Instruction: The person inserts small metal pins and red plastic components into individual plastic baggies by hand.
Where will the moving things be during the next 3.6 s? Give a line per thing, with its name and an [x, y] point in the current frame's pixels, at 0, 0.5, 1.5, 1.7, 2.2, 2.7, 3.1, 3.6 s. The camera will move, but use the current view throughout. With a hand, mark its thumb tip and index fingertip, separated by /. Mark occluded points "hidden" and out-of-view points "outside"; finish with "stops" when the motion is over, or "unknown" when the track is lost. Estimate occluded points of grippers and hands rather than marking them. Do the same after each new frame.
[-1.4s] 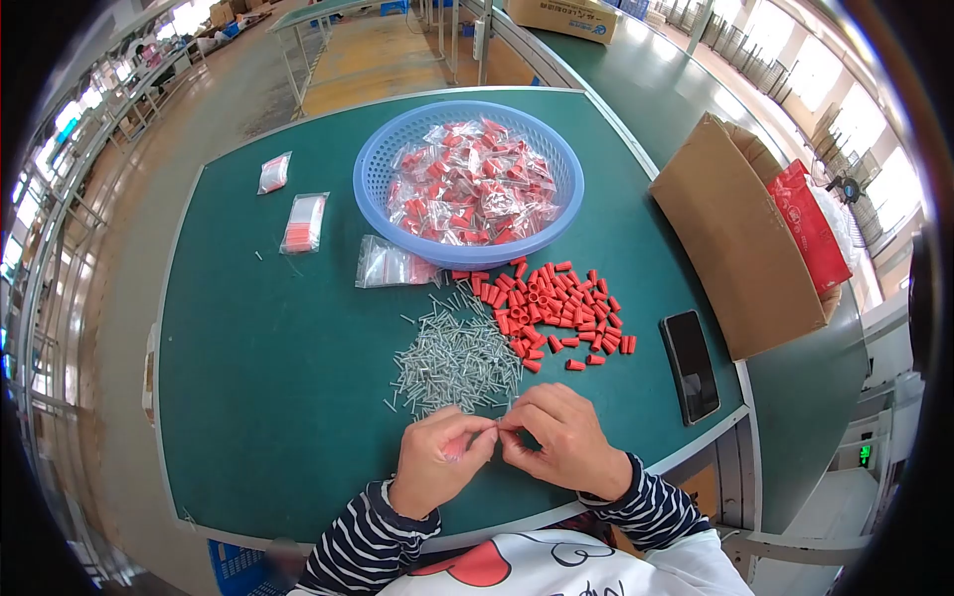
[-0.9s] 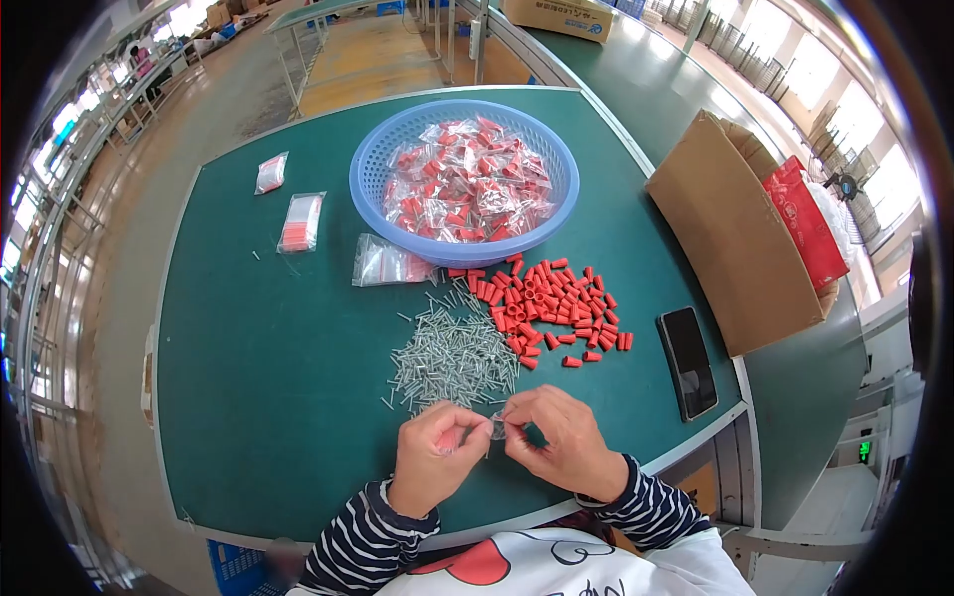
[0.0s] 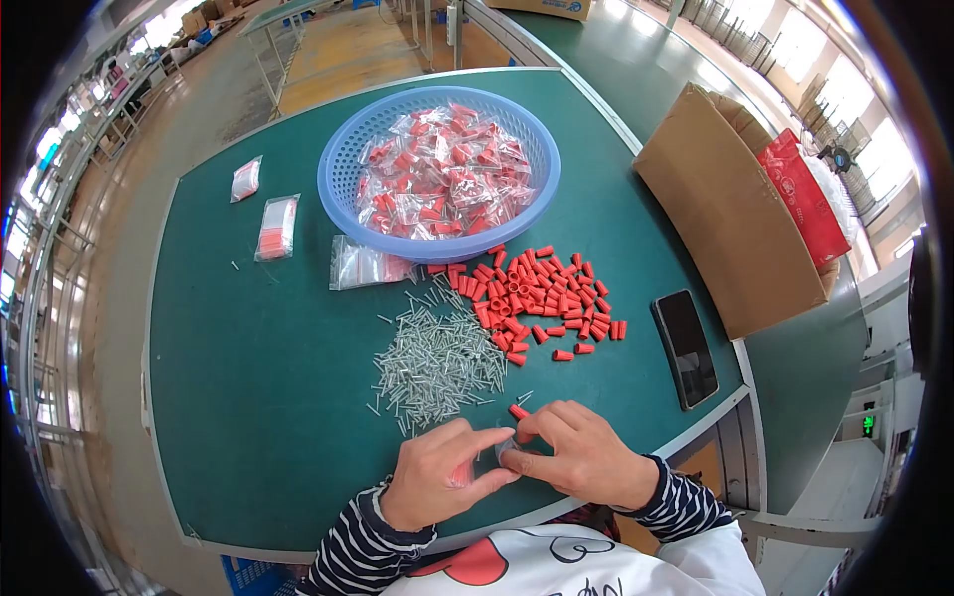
small clear plastic baggie: [495, 453] [474, 438] [474, 428] [476, 430] [473, 427] [481, 434] stops
red plastic cap: [519, 413] [519, 413] hidden hidden [517, 413] [523, 402] [528, 392] [481, 427]
red plastic cap: [562, 355] [562, 355] [562, 355] [562, 355] [562, 355] [559, 354] [545, 394] [520, 419]
left hand: [510, 478]/[503, 433] [490, 449]/[476, 416] [490, 437]/[475, 404] [488, 439]/[477, 406] [489, 437]/[473, 404] [499, 446]/[484, 410] stops
right hand: [530, 467]/[513, 458] [530, 410]/[527, 397] [499, 418]/[503, 407] [492, 434]/[492, 422] [535, 421]/[528, 403] [565, 365]/[560, 347] [533, 409]/[529, 387] [516, 434]/[512, 410]

